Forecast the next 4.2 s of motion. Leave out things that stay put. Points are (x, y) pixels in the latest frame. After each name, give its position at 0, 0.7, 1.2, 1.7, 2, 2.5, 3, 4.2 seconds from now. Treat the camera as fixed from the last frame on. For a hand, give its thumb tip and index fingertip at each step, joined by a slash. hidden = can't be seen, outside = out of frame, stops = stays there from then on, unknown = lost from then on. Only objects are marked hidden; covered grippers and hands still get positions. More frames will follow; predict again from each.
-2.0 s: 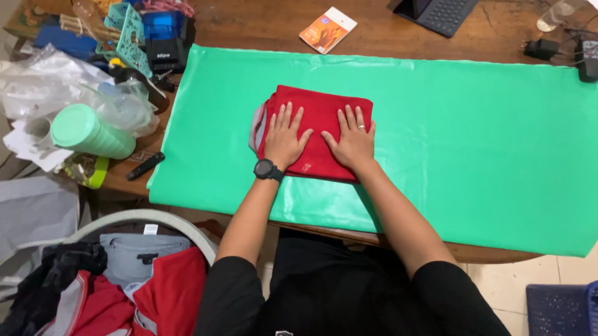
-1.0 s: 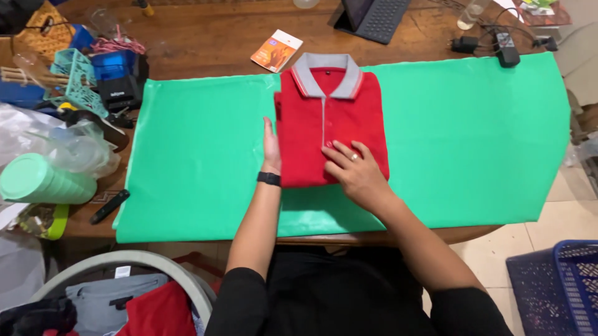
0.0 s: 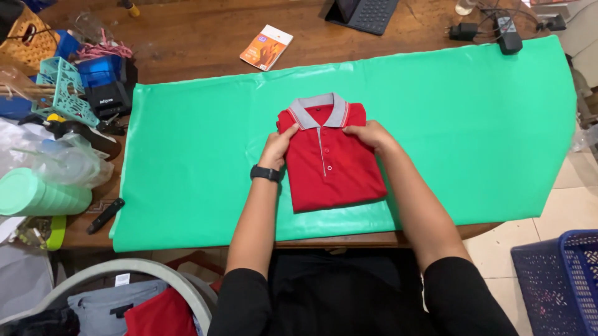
red polo shirt with grey collar: (331, 156) (340, 156) (344, 144) (337, 131) (339, 134) (341, 134) (209, 52) (165, 48)
left hand: (301, 123)/(298, 130) (302, 182)/(322, 164) (309, 153)/(309, 160) (336, 151)/(325, 128) (337, 149)/(323, 126) (318, 141)/(308, 116) (230, 119)/(216, 109) (254, 123)/(251, 115)
right hand: (338, 130)/(347, 130) (369, 178)/(357, 161) (383, 150)/(379, 143) (339, 145)/(346, 117) (344, 141)/(342, 119) (365, 123)/(367, 125) (240, 43)/(241, 45) (224, 124)/(225, 125)

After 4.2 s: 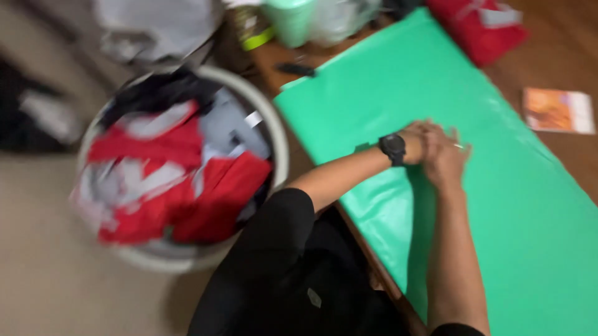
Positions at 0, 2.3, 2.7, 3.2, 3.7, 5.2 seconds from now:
red polo shirt with grey collar: (222, 198) (490, 197) (466, 255) (443, 268) (447, 276) (507, 254)
right hand: (427, 134)/(422, 130) outside (508, 299)/(552, 297) outside outside outside

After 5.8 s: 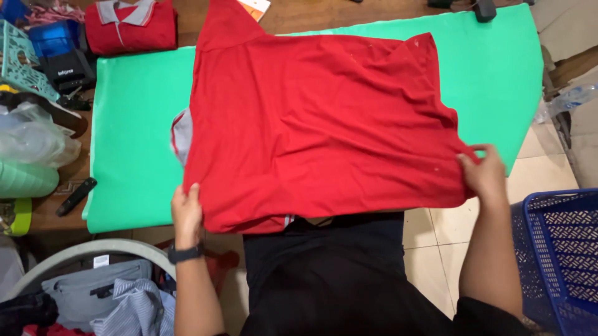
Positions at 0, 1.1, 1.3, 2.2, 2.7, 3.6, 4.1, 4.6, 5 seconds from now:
red polo shirt with grey collar: (318, 126) (324, 128) (324, 121) (326, 113) (330, 118) (316, 125) (316, 117) (319, 120) (328, 117)
left hand: (194, 185)/(197, 185) (213, 44)/(201, 44) (197, 33)/(193, 32) (209, 181)/(190, 202) (197, 191)/(172, 182) (261, 92)/(239, 74) (255, 78)/(231, 64) (213, 23)/(209, 24) (194, 52)/(188, 49)
right hand: (460, 154)/(471, 150) (425, 33)/(432, 26) (428, 28)/(435, 25) (444, 139)/(477, 142) (474, 149)/(503, 139) (432, 39)/(438, 44) (416, 17)/(418, 3) (416, 11)/(419, 4) (454, 42)/(453, 38)

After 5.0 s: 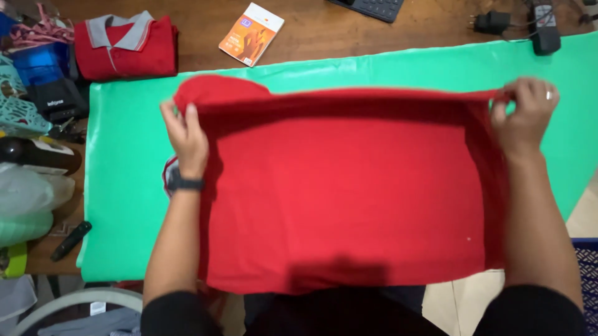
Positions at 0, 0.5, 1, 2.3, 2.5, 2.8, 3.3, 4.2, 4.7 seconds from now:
red polo shirt with grey collar: (341, 187) (346, 200) (352, 200) (345, 205) (347, 208) (352, 202) (347, 203) (339, 178) (342, 183)
left hand: (188, 108)/(181, 102) (220, 163)/(199, 165) (218, 147)/(192, 141) (211, 185)/(213, 180) (230, 192)/(219, 188) (283, 173)/(281, 146) (260, 151)/(255, 126) (196, 157)/(166, 149) (218, 262)/(218, 247)
right hand: (504, 101)/(504, 98) (481, 166)/(475, 152) (486, 162)/(481, 149) (492, 158)/(488, 148) (486, 158)/(487, 139) (400, 145)/(409, 117) (471, 131)/(477, 95) (478, 132)/(508, 147) (487, 231)/(487, 226)

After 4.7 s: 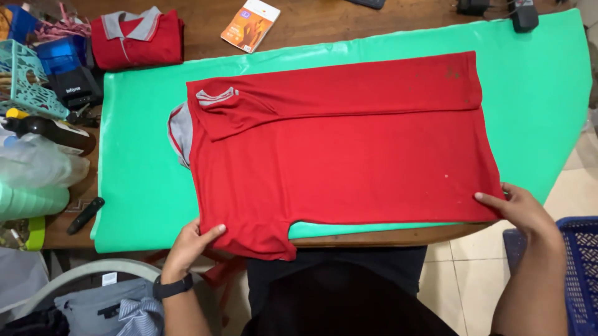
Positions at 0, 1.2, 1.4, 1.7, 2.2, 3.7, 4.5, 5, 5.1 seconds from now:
red polo shirt with grey collar: (338, 151) (338, 115) (345, 128) (347, 141) (344, 146) (325, 152) (308, 150) (291, 149) (287, 147)
left hand: (223, 226)/(223, 216) (205, 155)/(193, 159) (194, 176)/(181, 172) (204, 195)/(191, 191) (194, 206)/(187, 204) (456, 137)/(448, 135) (423, 142)/(430, 131) (415, 103)/(387, 93) (379, 97)/(364, 85)
right hand: (477, 192)/(478, 190) (463, 124)/(483, 132) (481, 134)/(498, 132) (479, 161)/(506, 155) (509, 160)/(519, 171) (462, 135)/(481, 123) (429, 144)/(457, 134) (385, 180)/(379, 155) (364, 180)/(356, 161)

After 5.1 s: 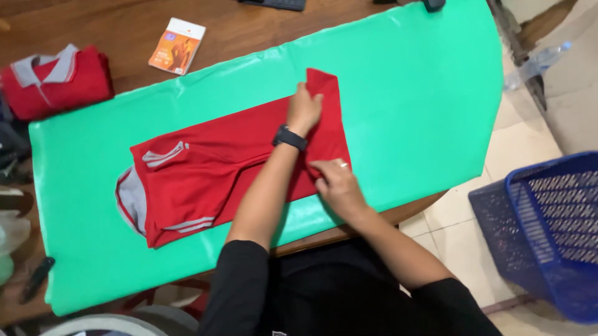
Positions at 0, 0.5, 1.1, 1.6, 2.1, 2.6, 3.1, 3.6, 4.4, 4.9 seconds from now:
red polo shirt with grey collar: (241, 162) (224, 162) (200, 162) (205, 166) (240, 151) (285, 169) (288, 171) (266, 121) (289, 185) (286, 156)
left hand: (321, 96)/(305, 87) (192, 114)/(187, 111) (193, 161)/(179, 141) (199, 176)/(188, 165) (182, 148)/(209, 143) (241, 152)/(217, 151) (232, 148)/(224, 153) (206, 109)/(203, 91) (251, 210)/(255, 200) (246, 163)/(218, 153)
right hand: (321, 179)/(309, 163) (207, 209)/(193, 204) (193, 175)/(190, 152) (242, 146)/(256, 140) (238, 225)/(226, 220) (290, 219)/(288, 216) (307, 130)/(328, 115) (299, 101)/(291, 76) (341, 196)/(330, 183) (321, 139)/(341, 118)

